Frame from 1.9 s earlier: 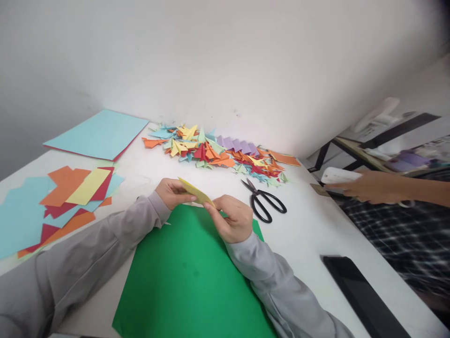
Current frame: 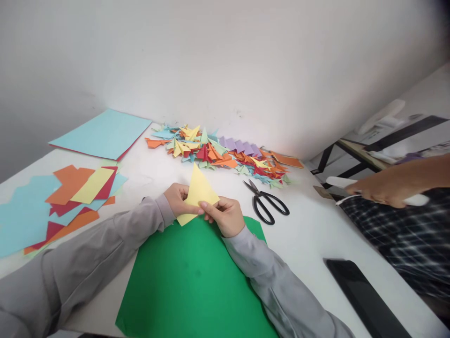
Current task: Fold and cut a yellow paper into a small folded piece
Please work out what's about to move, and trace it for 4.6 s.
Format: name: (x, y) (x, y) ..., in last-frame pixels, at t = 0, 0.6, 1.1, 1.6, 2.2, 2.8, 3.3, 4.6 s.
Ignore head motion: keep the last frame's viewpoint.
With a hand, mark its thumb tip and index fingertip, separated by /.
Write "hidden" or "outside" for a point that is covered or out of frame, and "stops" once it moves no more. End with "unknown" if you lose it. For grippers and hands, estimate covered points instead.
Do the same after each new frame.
folded yellow paper: (199, 192) (197, 192) (199, 192) (207, 189) (210, 186) (209, 186) (208, 185) (213, 194)
left hand: (206, 215)/(208, 205) (209, 216)/(207, 212) (206, 215)/(206, 211) (208, 210)/(205, 203) (206, 206)/(203, 202) (204, 205)/(202, 201) (206, 204)/(201, 197) (203, 193)/(196, 189)
right hand: (199, 204)/(205, 214) (212, 193)/(204, 216) (198, 205)/(199, 214) (204, 198)/(206, 213) (208, 195)/(208, 205) (212, 192)/(214, 204) (222, 185)/(214, 201) (199, 204)/(200, 207)

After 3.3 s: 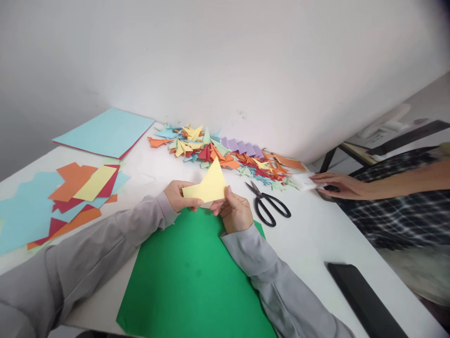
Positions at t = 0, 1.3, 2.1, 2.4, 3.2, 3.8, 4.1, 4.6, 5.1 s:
folded yellow paper: (210, 185) (215, 195) (216, 194) (216, 195) (214, 186) stops
left hand: (207, 205)/(203, 197) (205, 193)/(198, 189) (201, 185)/(194, 179) (197, 181)/(193, 179) (204, 193)/(197, 181) (208, 208)/(207, 194) (208, 208)/(207, 194) (210, 205)/(208, 195) (211, 210)/(209, 204)
right hand: (225, 186)/(216, 202) (200, 204)/(202, 207) (203, 203)/(205, 208) (201, 204)/(202, 208) (209, 197)/(212, 206) (210, 194)/(213, 208) (225, 184)/(222, 201) (227, 183)/(224, 199) (203, 201)/(205, 211)

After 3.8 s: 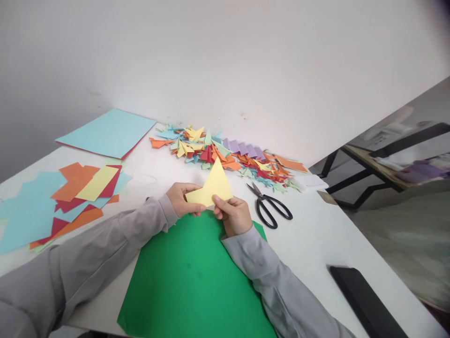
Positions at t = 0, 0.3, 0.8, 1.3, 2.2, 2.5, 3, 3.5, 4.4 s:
folded yellow paper: (213, 187) (212, 187) (213, 186) (215, 186) (204, 191) (203, 192) (211, 188) (215, 191) (214, 192)
left hand: (209, 210)/(209, 195) (210, 210)/(209, 195) (212, 207)/(209, 197) (213, 211)/(210, 205) (211, 212)/(211, 204) (211, 212)/(211, 203) (209, 209)/(206, 200) (199, 184)/(191, 181) (205, 190)/(196, 191)
right hand: (212, 196)/(215, 210) (227, 186)/(224, 202) (229, 185)/(226, 201) (205, 202)/(206, 212) (211, 197)/(211, 209) (216, 192)/(214, 208) (225, 187)/(222, 203) (203, 207)/(207, 221) (202, 206)/(203, 222)

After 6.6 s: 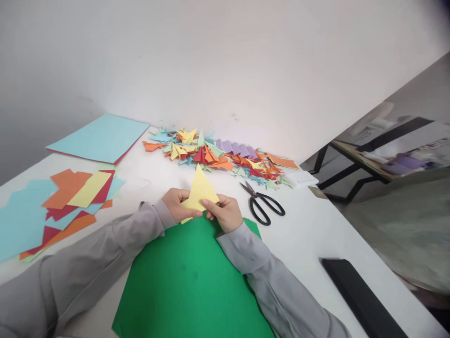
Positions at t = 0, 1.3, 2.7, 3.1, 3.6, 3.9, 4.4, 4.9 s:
folded yellow paper: (200, 192) (203, 188) (198, 206) (196, 192) (191, 185) (202, 185) (200, 185) (205, 187)
left hand: (204, 216)/(204, 205) (205, 208)/(198, 201) (202, 197)/(200, 203) (197, 197)/(193, 184) (197, 193)/(193, 185) (197, 192)/(193, 184) (203, 202)/(197, 203) (186, 176)/(170, 177)
right hand: (200, 202)/(206, 210) (217, 189)/(217, 202) (209, 196)/(206, 186) (191, 219)/(207, 183) (200, 203)/(208, 185) (206, 198)/(208, 196) (200, 201)/(203, 200) (204, 199)/(209, 197)

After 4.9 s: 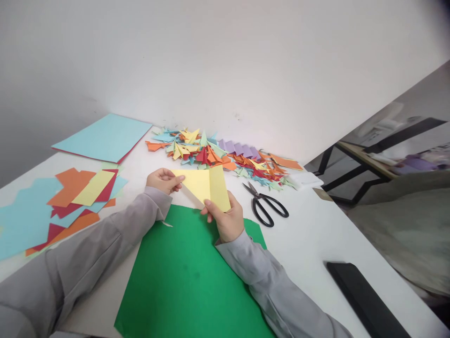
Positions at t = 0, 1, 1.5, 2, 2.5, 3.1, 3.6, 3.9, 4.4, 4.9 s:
folded yellow paper: (207, 186) (209, 185) (209, 180) (203, 187) (200, 191) (200, 192) (200, 195) (208, 187) (210, 190) (209, 183)
left hand: (188, 175)/(173, 176) (175, 169)/(166, 167) (192, 178)/(183, 175) (196, 189)/(191, 182) (203, 200)/(186, 180) (200, 199)/(191, 185) (198, 190)/(202, 189) (201, 207)/(197, 181) (202, 208)/(200, 186) (201, 193)/(189, 179)
right hand: (206, 198)/(211, 196) (209, 196)/(216, 195) (208, 194)/(214, 193) (209, 196)/(211, 188) (202, 205)/(200, 193) (217, 194)/(207, 190) (211, 194)/(216, 191) (209, 196)/(218, 189) (200, 203)/(206, 196) (213, 193)/(210, 191)

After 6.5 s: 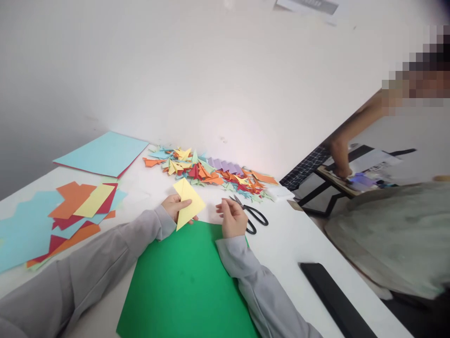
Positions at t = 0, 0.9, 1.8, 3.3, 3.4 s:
black scissors: (248, 211) (240, 196) (207, 225) (210, 222) (210, 222)
left hand: (195, 202)/(194, 202) (182, 190)/(191, 201) unknown
right hand: (224, 201)/(221, 199) (240, 199)/(242, 198) (209, 207)/(187, 211) (218, 202)/(192, 205) (220, 201)/(191, 204)

